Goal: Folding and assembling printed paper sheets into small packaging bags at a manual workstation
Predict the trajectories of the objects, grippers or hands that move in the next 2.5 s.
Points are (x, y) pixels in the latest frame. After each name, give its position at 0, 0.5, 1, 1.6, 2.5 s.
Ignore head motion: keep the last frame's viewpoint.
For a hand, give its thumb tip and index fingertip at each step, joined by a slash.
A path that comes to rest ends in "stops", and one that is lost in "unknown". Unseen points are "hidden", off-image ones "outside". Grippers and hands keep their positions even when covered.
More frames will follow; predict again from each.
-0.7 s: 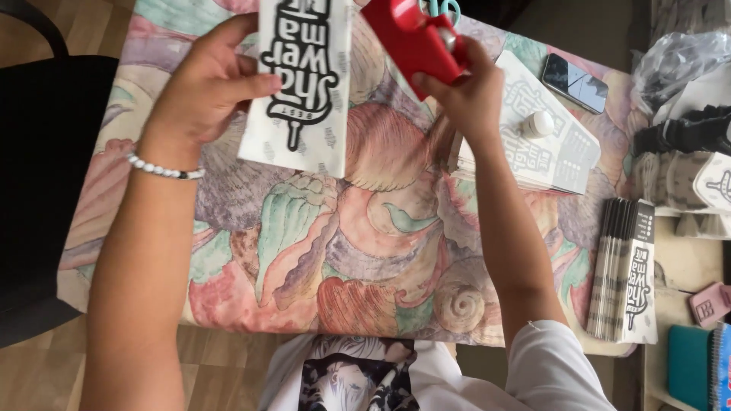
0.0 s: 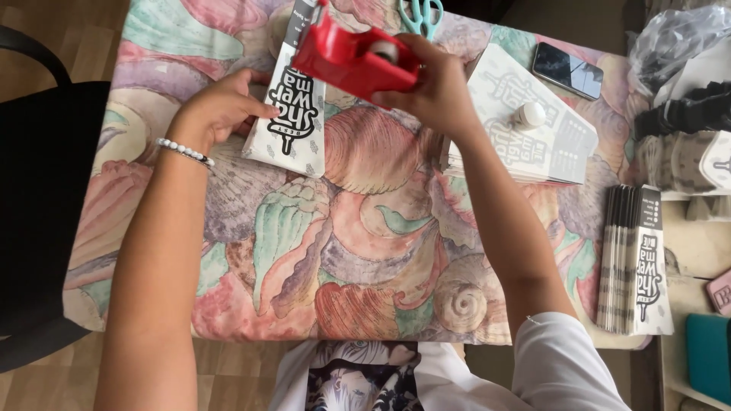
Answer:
red tape dispenser: (356, 57) (333, 60) (364, 36) (357, 39) (319, 73)
left hand: (280, 112)/(265, 86) (270, 109)/(265, 88) (335, 105)/(263, 32) (333, 108)/(258, 22) (332, 113)/(250, 36)
right hand: (376, 99)/(387, 46) (353, 96)/(362, 52) (377, 71)/(392, 28) (370, 77)/(387, 27) (345, 102)/(347, 49)

